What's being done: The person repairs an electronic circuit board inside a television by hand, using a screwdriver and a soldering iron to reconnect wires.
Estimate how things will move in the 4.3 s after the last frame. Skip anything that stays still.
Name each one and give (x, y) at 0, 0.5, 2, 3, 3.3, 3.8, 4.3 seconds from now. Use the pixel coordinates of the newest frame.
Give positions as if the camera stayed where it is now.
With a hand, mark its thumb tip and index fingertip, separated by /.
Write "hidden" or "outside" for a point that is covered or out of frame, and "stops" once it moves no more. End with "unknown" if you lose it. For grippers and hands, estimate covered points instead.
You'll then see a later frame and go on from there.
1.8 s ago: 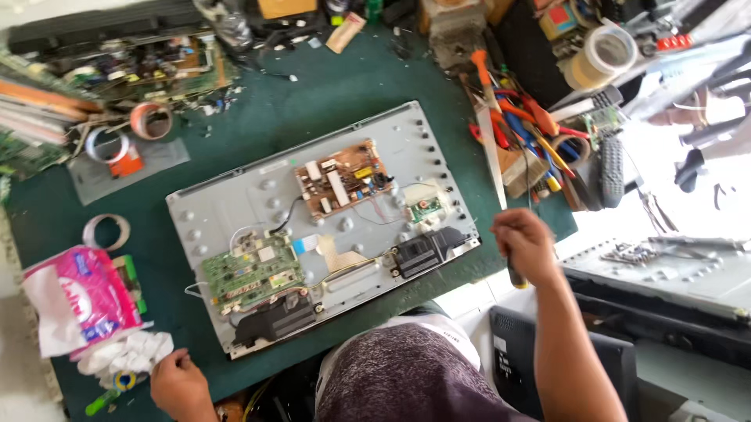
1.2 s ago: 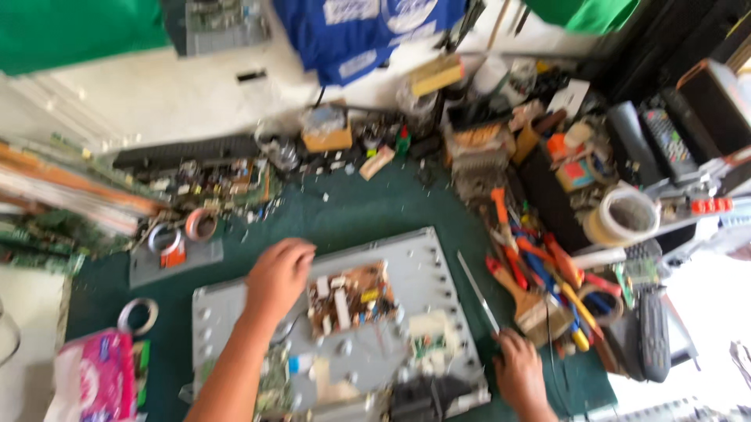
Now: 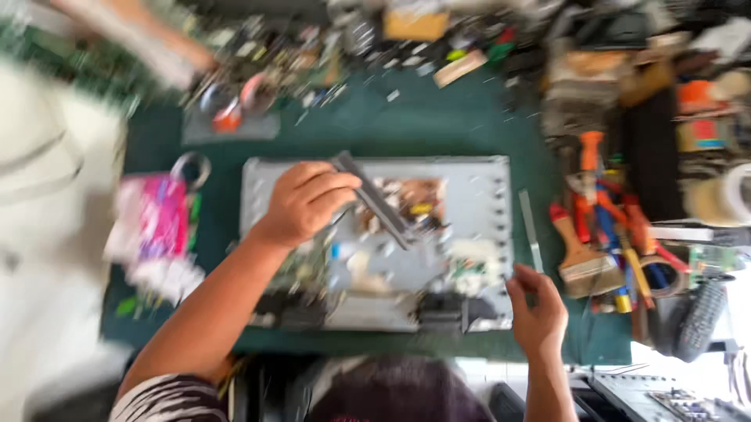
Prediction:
black plastic strip bracket: (373, 202) (324, 292) (389, 312) (474, 305) (489, 310) (465, 322) (466, 318)
wooden paintbrush with red tip: (581, 258) (581, 258) (600, 253) (655, 407) (658, 270) (652, 407) outside
left hand: (357, 197)/(356, 196) (293, 321)/(279, 297) (380, 332)/(391, 308) (468, 323)/(472, 293) (483, 325)/(487, 300) (459, 339)/(462, 306) (459, 331)/(475, 326)
right hand: (515, 289)/(518, 274) (343, 320)/(344, 315) (579, 247)/(576, 233) outside/(644, 401) (639, 270)/(647, 275) (646, 406)/(643, 399) outside

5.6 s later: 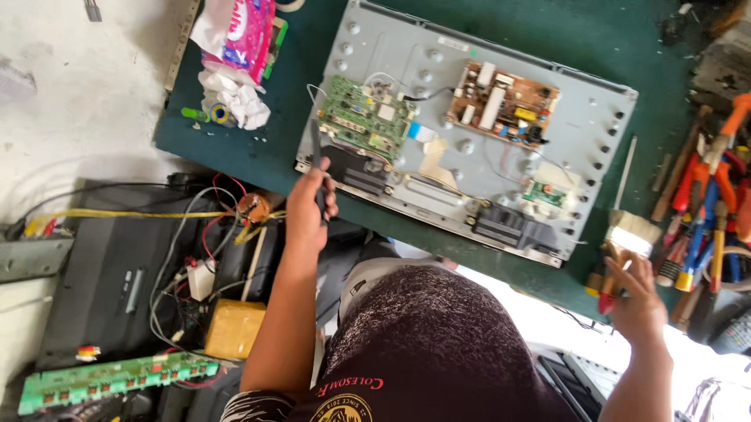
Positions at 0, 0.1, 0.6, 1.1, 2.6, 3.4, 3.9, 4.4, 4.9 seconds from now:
black plastic strip bracket: (318, 170) (295, 153) (295, 105) (303, 103) (324, 100) (325, 90) stops
wooden paintbrush with red tip: (624, 256) (622, 254) (609, 235) stops
left hand: (318, 177)/(325, 166) (294, 158)/(304, 147) (308, 123)/(302, 110) (308, 125)/(304, 110) (314, 111)/(329, 108) (317, 100)/(330, 87) (317, 102)/(329, 90) (318, 97)/(329, 84) (321, 100)/(331, 90)
right hand: (626, 306)/(605, 265) (630, 282)/(623, 257) (419, 174)/(422, 160) (372, 145)/(375, 133) (358, 131)/(362, 134) (362, 136)/(366, 139) stops

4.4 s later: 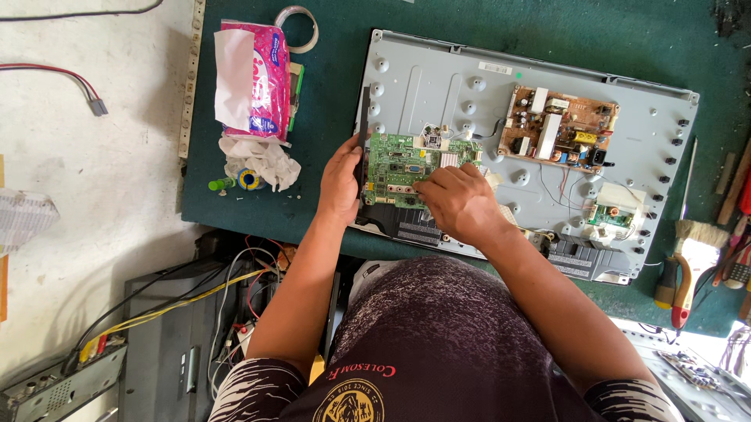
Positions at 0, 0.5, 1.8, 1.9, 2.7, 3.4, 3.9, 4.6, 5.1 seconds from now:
black plastic strip bracket: (363, 142) (365, 142) (369, 143) (369, 143) (360, 139) (396, 105) (376, 122) (362, 133) (359, 131)
large green main circuit board: (421, 170) (422, 172) (421, 176) (421, 176) (416, 173) (442, 143) (422, 153) (409, 162) (406, 160)
multicolored speaker cable with white connector: hidden hidden hidden hidden hidden (397, 198) (391, 200) (382, 206) (383, 205)
left hand: (356, 155)/(364, 135) (359, 156)/(365, 140) (361, 156)/(368, 142) (361, 156)/(369, 142) (355, 156)/(358, 140) (357, 182)/(354, 169) (370, 198)/(370, 193) (363, 214)/(363, 208) (365, 213)/(363, 207)
right hand: (421, 196)/(424, 199) (422, 196)/(425, 200) (422, 201)/(424, 202) (422, 201)/(424, 203) (412, 200)/(412, 201) (438, 177)/(438, 172) (419, 183)/(421, 180) (404, 188)/(407, 188) (401, 182)/(403, 184)

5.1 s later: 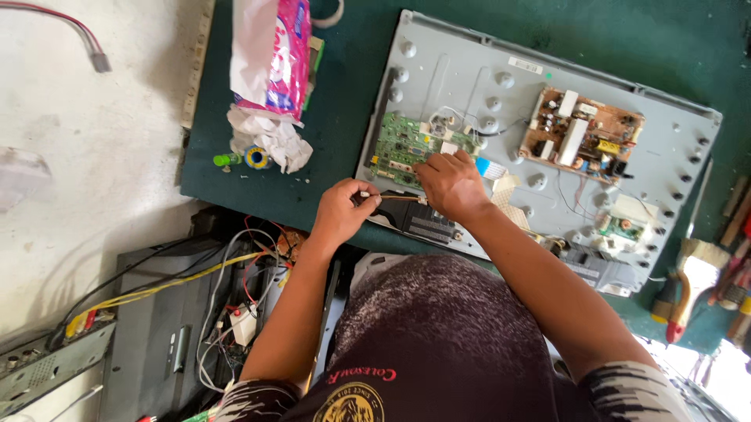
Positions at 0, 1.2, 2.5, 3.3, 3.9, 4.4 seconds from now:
multicolored speaker cable with white connector: (399, 197) (405, 191) (414, 191) stops
left hand: (377, 204)/(376, 197) (381, 191)/(380, 171) (368, 157)/(369, 144) (370, 170)/(364, 154) (370, 181)/(365, 165) (272, 192)/(275, 184)
right hand: (418, 175)/(420, 177) (420, 180)/(421, 175) (475, 207)/(468, 196) (496, 188)/(502, 170) (485, 145)/(494, 142) (619, 205)/(622, 198)

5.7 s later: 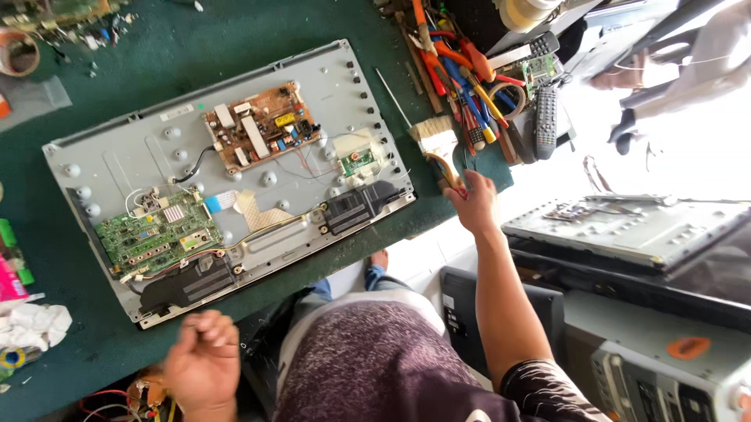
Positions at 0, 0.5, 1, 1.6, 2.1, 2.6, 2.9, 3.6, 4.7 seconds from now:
long screwdriver with black and yellow handle: (412, 129) (412, 129) (440, 134) (392, 308) (332, 291) (362, 267) (433, 240) (537, 167) (509, 157)
wooden paintbrush with red tip: (442, 152) (454, 140) stops
thin white wire: hidden hidden hidden hidden hidden hidden hidden (382, 175) (138, 285)
left hand: (192, 338)/(196, 337) (298, 353)/(294, 346) (306, 365)/(308, 358) (269, 341)/(278, 333) (221, 309)/(223, 307) (244, 276)/(248, 276) (305, 250)/(309, 252) (391, 187)/(391, 190) (27, 373)/(3, 355)
right hand: (449, 194)/(468, 177) (459, 180)/(468, 177) (474, 211)/(473, 197) (449, 301)/(442, 286) (396, 298)/(392, 279) (419, 292)/(440, 255) (441, 253)/(449, 248) (554, 183)/(561, 178) (535, 165)/(539, 162)

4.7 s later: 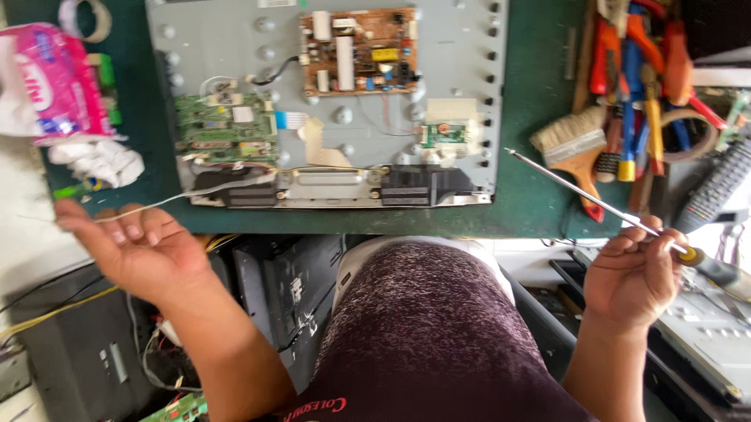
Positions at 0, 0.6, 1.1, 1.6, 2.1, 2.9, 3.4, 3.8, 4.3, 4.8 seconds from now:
long screwdriver with black and yellow handle: (634, 222) (575, 205) (558, 203) (567, 213) (577, 235) (514, 248) (525, 230) (558, 170) (529, 130) (397, 139)
thin white wire: (164, 200) (146, 203) (150, 203) (154, 190) hidden hidden hidden hidden hidden hidden
left hand: (66, 233)/(60, 202) (59, 230)/(71, 209) (52, 232)/(75, 207) (56, 220)/(78, 197) (105, 169)/(122, 146) (310, 197)/(322, 208) (135, 219)/(158, 231) (148, 192)/(148, 185) (242, 163)/(226, 143) (275, 206)/(283, 205)
right hand: (664, 245)/(672, 244) (625, 231)/(632, 229) (608, 224)/(615, 224) (604, 230)/(609, 229) (600, 240)/(603, 241) (518, 247)/(530, 241) (541, 237)/(531, 218) (563, 203)/(548, 181) (536, 164)/(539, 149) (295, 208)/(275, 176)

